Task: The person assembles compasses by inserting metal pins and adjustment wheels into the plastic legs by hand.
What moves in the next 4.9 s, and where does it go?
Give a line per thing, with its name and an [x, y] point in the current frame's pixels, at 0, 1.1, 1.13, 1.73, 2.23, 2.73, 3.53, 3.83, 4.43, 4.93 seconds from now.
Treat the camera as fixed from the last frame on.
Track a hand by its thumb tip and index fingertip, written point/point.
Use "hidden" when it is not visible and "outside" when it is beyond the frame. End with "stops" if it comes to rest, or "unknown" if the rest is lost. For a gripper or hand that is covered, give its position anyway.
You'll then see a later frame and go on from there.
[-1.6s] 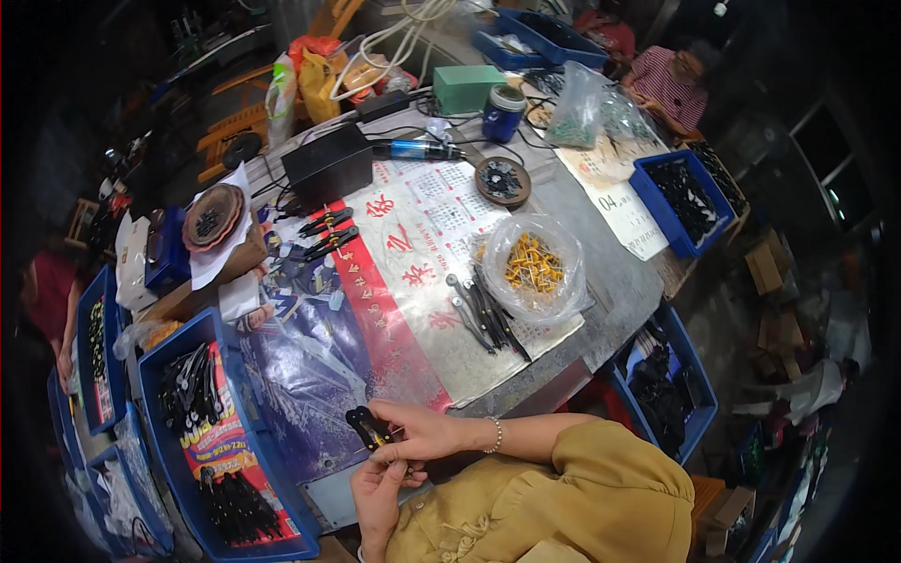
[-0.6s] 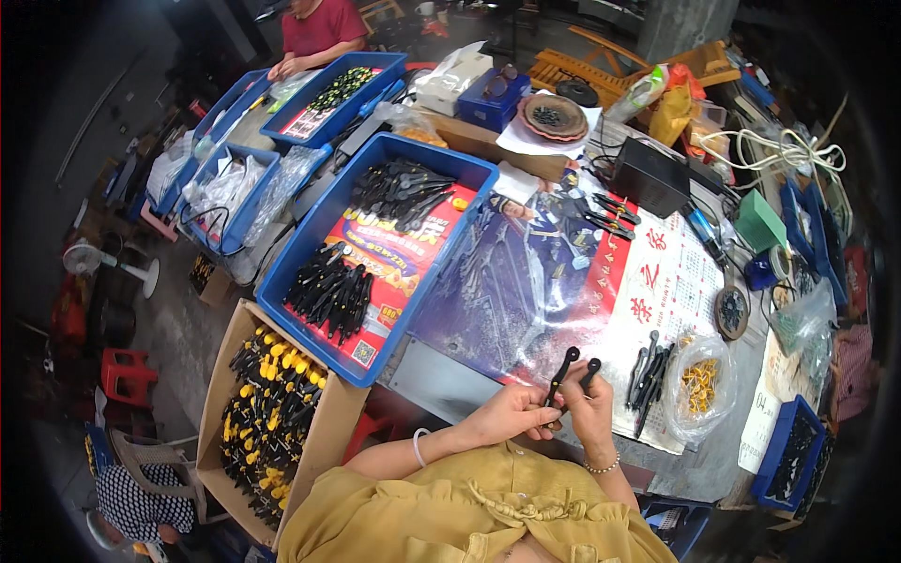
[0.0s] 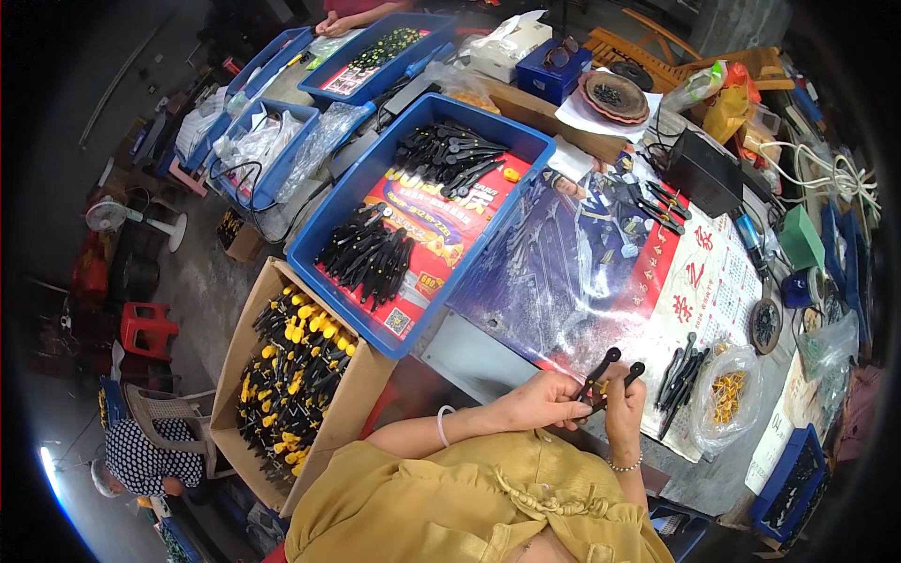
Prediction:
black plastic compass leg: [595, 376] [633, 355] [631, 353] [742, 440] [607, 343] [604, 356] [597, 349] [619, 351] [610, 333] [599, 327]
black plastic compass leg: [624, 383] [638, 369] [636, 366] [750, 460] [625, 356] [610, 377] [604, 379] [630, 382] [642, 353] [632, 361]
metal pin with yellow wheel: [602, 396] [634, 363] [635, 362] [734, 455] [609, 357] [601, 377] [596, 373] hidden hidden hidden
left hand: [587, 406]/[586, 410] [629, 384]/[647, 341] [629, 384]/[647, 341] [733, 474]/[731, 456] [609, 379]/[627, 342] [587, 374]/[602, 348] [581, 365]/[593, 354] [605, 364]/[612, 358] [597, 347]/[602, 339] [591, 344]/[595, 335]
right hand: [601, 377]/[601, 384] [655, 352]/[652, 329] [661, 350]/[652, 323] [578, 342]/[552, 332] [646, 368]/[630, 346] [606, 367]/[607, 359] [587, 375]/[599, 368] [621, 360]/[621, 369] [617, 343]/[624, 333] [593, 346]/[605, 322]

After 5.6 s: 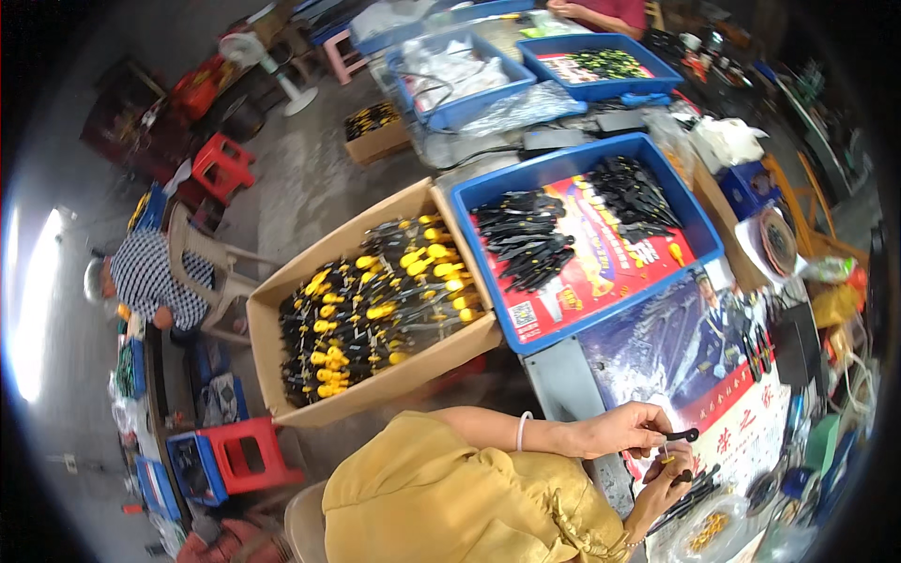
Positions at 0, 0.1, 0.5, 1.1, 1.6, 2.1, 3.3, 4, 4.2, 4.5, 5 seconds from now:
black plastic compass leg: [676, 436] [674, 431] [675, 435] [676, 436] [667, 434] [661, 428] [674, 419] [644, 407] [642, 416] [645, 419] [646, 425]
black plastic compass leg: [676, 476] [670, 471] [670, 475] [672, 480] [673, 478] [659, 472] [666, 446] [657, 440] stops
metal pin with yellow wheel: [667, 459] [664, 458] [666, 462] [670, 464] [661, 459] [652, 457] [656, 455] [639, 462] [638, 458] [644, 452] [636, 454]
left hand: [660, 440]/[668, 437] [659, 437]/[667, 434] [659, 440]/[666, 438] [662, 440]/[669, 437] [652, 439]/[659, 436] [650, 434]/[655, 429] [664, 425]/[668, 422] [637, 405]/[639, 415] [636, 409]/[640, 421] [640, 414]/[641, 425] [643, 422]/[639, 424]
right hand: [671, 454]/[662, 458] [662, 451]/[665, 452] [668, 452]/[659, 462] [670, 459]/[665, 461] [665, 457]/[656, 457] [662, 456]/[643, 457] [661, 449]/[673, 439] [635, 464]/[633, 457] [636, 461]/[642, 453] [643, 456]/[652, 448] [631, 458]/[637, 455]

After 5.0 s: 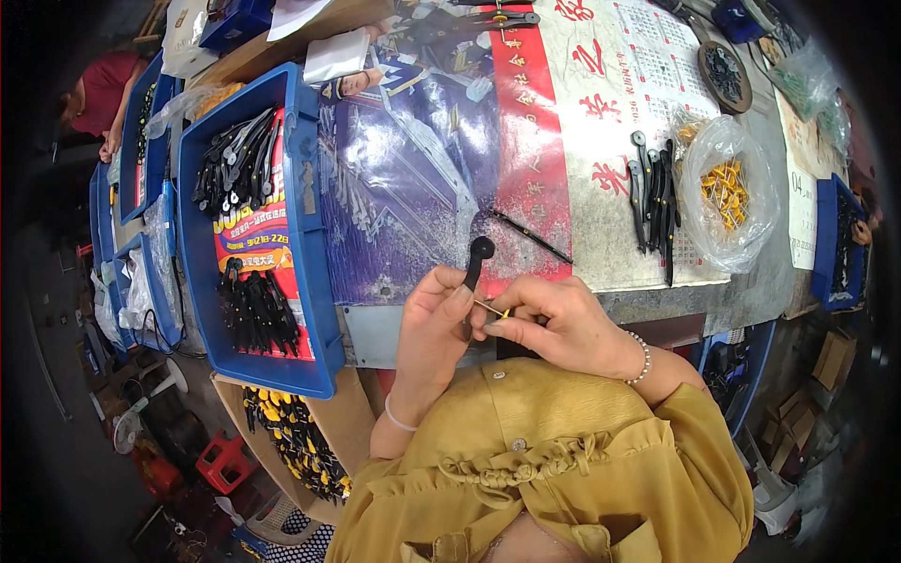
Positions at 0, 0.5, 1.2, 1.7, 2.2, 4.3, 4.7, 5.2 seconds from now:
black plastic compass leg: [472, 279] [453, 280] [464, 284] [502, 294] [539, 315] [531, 308] [498, 308] [409, 315]
metal pin with yellow wheel: [504, 314] [504, 316] [501, 317] [514, 323] hidden hidden hidden [447, 329]
left hand: [460, 288]/[466, 286] [435, 280]/[457, 282] [448, 290]/[467, 284] [490, 312]/[483, 307] [532, 331]/[522, 319] [526, 338]/[511, 325] [496, 325]/[486, 310] [436, 327]/[440, 318]
right hand: [501, 330]/[507, 311] [501, 330]/[510, 314] [495, 332]/[506, 315] [512, 339]/[508, 312] [521, 315]/[534, 300] [513, 338]/[503, 308] [514, 328]/[495, 301] [553, 235]/[540, 219]

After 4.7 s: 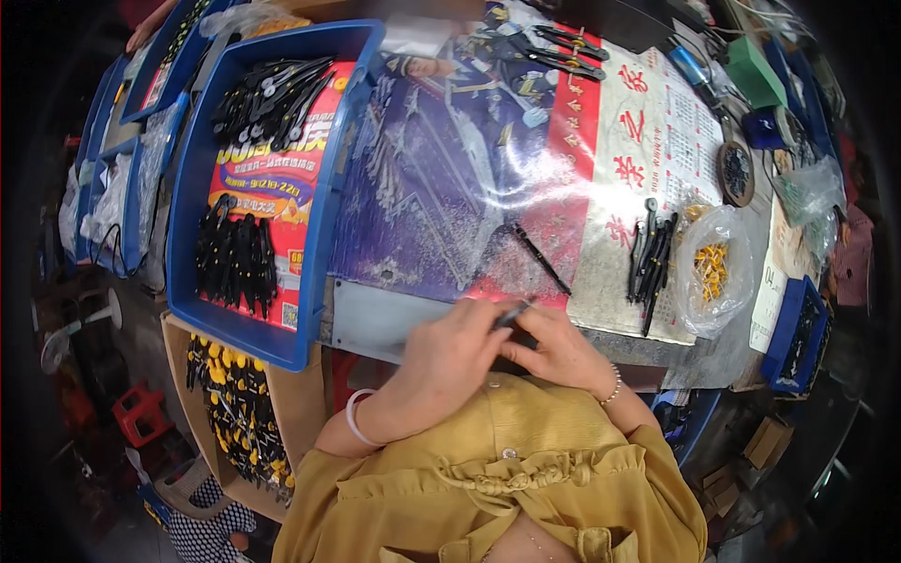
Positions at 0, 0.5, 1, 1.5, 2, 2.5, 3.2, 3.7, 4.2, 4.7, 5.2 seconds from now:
black plastic compass leg: [508, 317] [420, 301] [439, 312] [482, 328] [532, 375] [527, 378] [539, 379] [540, 381] [447, 307] [439, 304] [450, 286]
black plastic compass leg: [542, 258] [547, 275] [552, 295] [567, 299] [578, 293] [582, 284] [581, 286] [584, 287] [535, 298] [513, 306] [486, 309]
metal pin with yellow wheel: hidden [455, 325] [482, 319] [520, 327] hidden hidden hidden hidden [493, 309] [484, 316] [468, 307]
left hand: [502, 333]/[497, 317] [445, 320]/[449, 312] [483, 322]/[483, 304] [524, 337]/[534, 317] [537, 350]/[558, 325] [528, 350]/[548, 323] [537, 355]/[552, 325] [528, 349]/[546, 325] [504, 317]/[512, 299] [484, 319]/[495, 309] [442, 292]/[460, 295]
right hand: [509, 341]/[499, 311] [564, 265]/[557, 248] [546, 311]/[536, 295] [582, 309]/[548, 307] [582, 312]/[555, 303] [589, 298]/[561, 287] [586, 308]/[554, 301] [586, 310]/[561, 300] [556, 276]/[524, 286] [516, 334]/[515, 321] [484, 357]/[510, 347]

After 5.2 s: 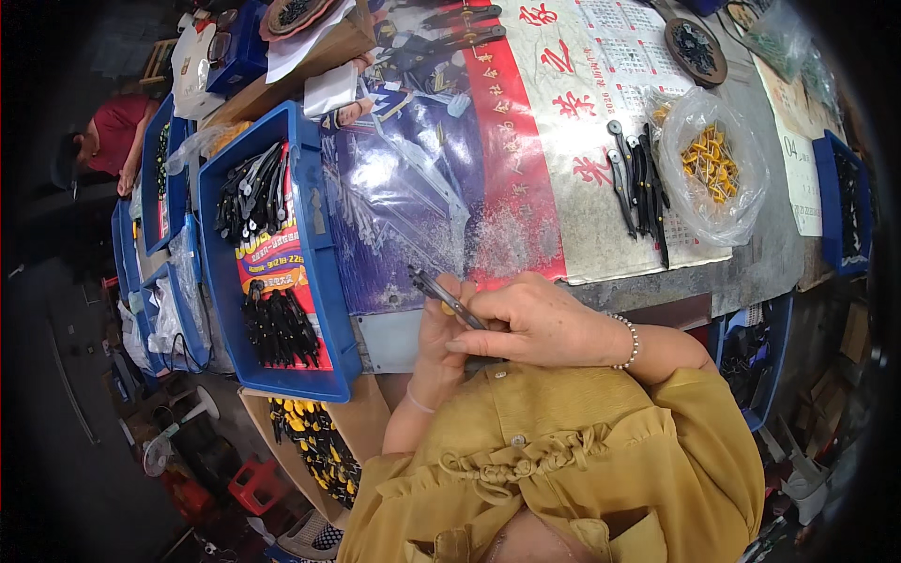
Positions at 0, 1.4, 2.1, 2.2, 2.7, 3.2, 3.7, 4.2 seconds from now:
black plastic compass leg: [434, 294] [569, 324] [563, 332] [561, 330] [558, 313] [556, 312] [555, 303] [570, 282]
black plastic compass leg: [458, 305] [549, 244] [549, 254] [550, 257] [553, 276] [549, 280] stops
metal pin with yellow wheel: [448, 308] [557, 286] [551, 293] [549, 294] [546, 296] [543, 297] [550, 290] [559, 276]
left hand: [424, 302]/[450, 298] [541, 341]/[520, 322] [542, 345]/[529, 319] [541, 341]/[525, 318] [532, 326]/[530, 305] [530, 326]/[525, 307] [548, 330]/[530, 307] [540, 313]/[528, 273]
right hand: [464, 349]/[496, 332] [618, 257]/[555, 219] [572, 379]/[561, 243] [566, 373]/[560, 246] [550, 345]/[560, 263] [550, 342]/[552, 279] [580, 285]/[553, 253] [561, 226]/[546, 248]

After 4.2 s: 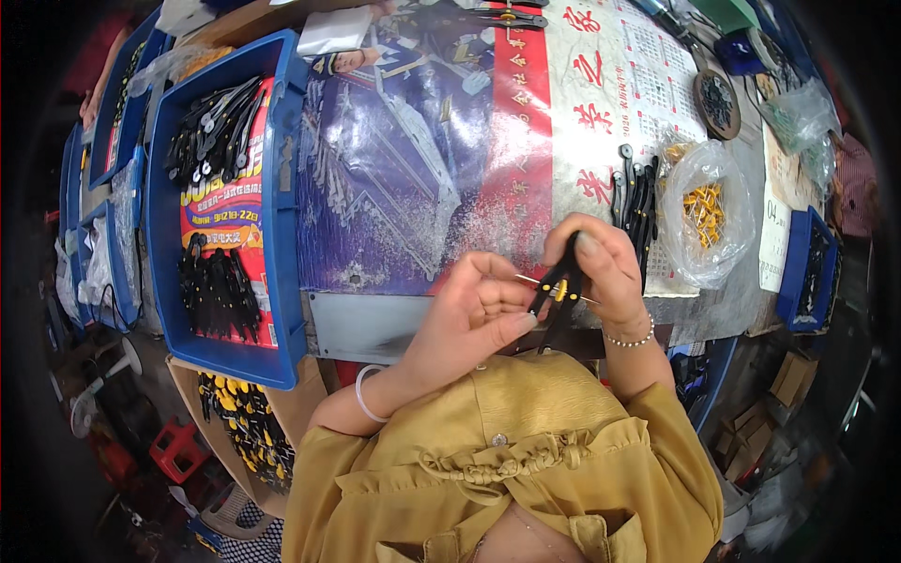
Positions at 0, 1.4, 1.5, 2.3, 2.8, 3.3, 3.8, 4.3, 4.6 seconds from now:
black plastic compass leg: [570, 300] [548, 300] [547, 300] [522, 299] [531, 303] [527, 298] [519, 289] [527, 290] [532, 294]
black plastic compass leg: [546, 287] [526, 296] [524, 296] [507, 289] [514, 293] [511, 290] [507, 280] [508, 285] [514, 289]
metal pin with yellow wheel: [560, 291] [538, 292] [536, 292] [514, 288] [523, 294] [519, 290] [514, 279] [518, 283] [523, 289]
left hand: [532, 326]/[524, 281] [519, 305]/[544, 284] [518, 303]/[544, 284] [505, 304]/[526, 298] [515, 310]/[535, 297] [510, 304]/[533, 295] [508, 307]/[512, 278] [508, 296]/[531, 288] [507, 299]/[535, 288]
right hand: [578, 243]/[551, 260] [533, 247]/[515, 271] [531, 246]/[513, 270] [505, 253]/[507, 261] [538, 246]/[510, 250] [524, 238]/[500, 241] [490, 242]/[518, 246] [506, 224]/[497, 236] [540, 240]/[504, 243]

